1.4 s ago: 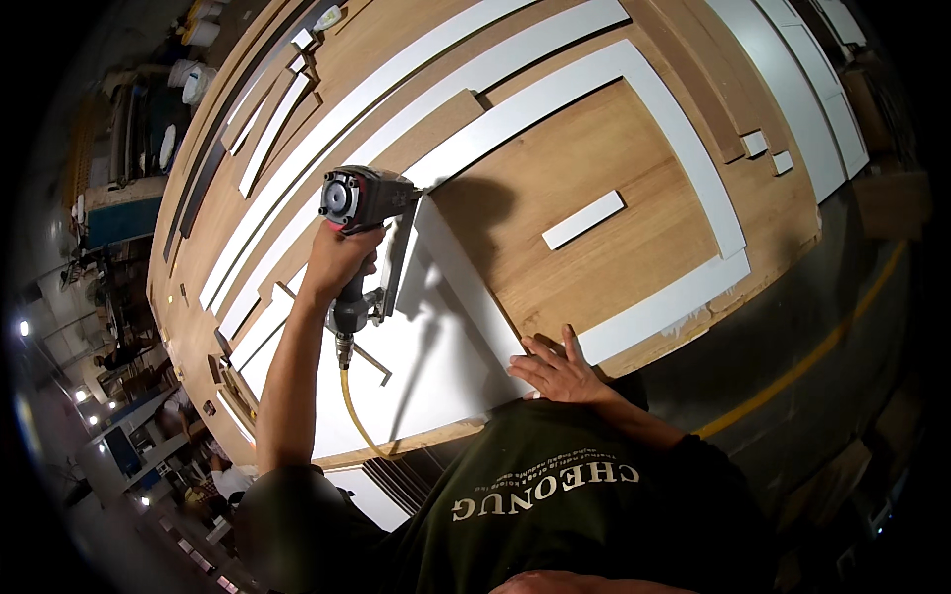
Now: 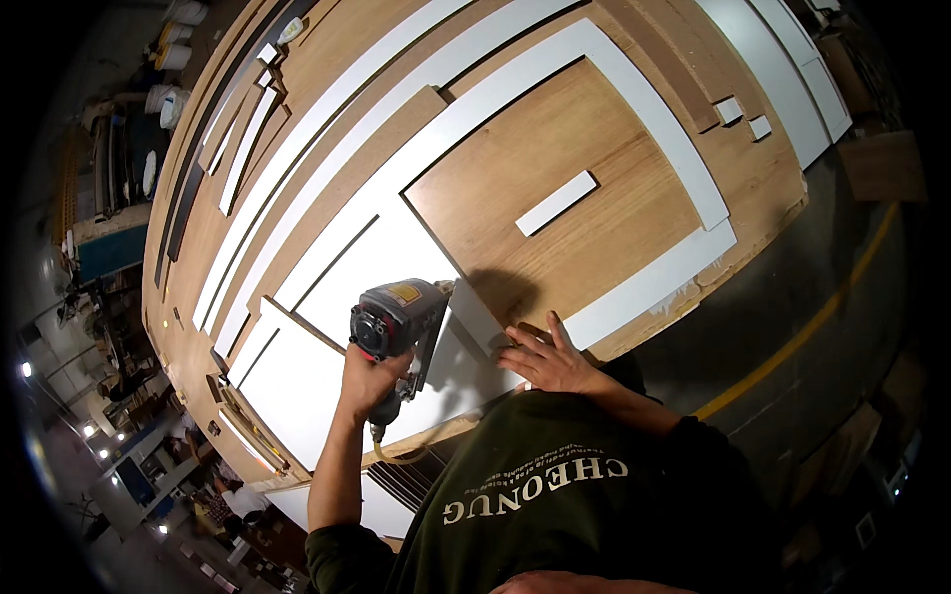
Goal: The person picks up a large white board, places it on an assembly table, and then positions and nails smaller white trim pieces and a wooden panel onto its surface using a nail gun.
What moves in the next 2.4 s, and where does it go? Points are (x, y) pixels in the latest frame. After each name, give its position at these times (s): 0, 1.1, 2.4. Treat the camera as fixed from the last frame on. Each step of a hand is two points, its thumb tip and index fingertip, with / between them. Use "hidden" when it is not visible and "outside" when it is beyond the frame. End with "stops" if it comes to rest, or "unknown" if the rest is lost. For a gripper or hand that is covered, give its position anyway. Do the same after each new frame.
gray pneumatic nail gun: (398, 333) (391, 344) (459, 394)
left hand: (410, 346)/(404, 338) (404, 357)/(398, 344) (470, 414)/(463, 394)
right hand: (517, 384)/(504, 359) (515, 383)/(504, 357) (514, 320)/(492, 306)

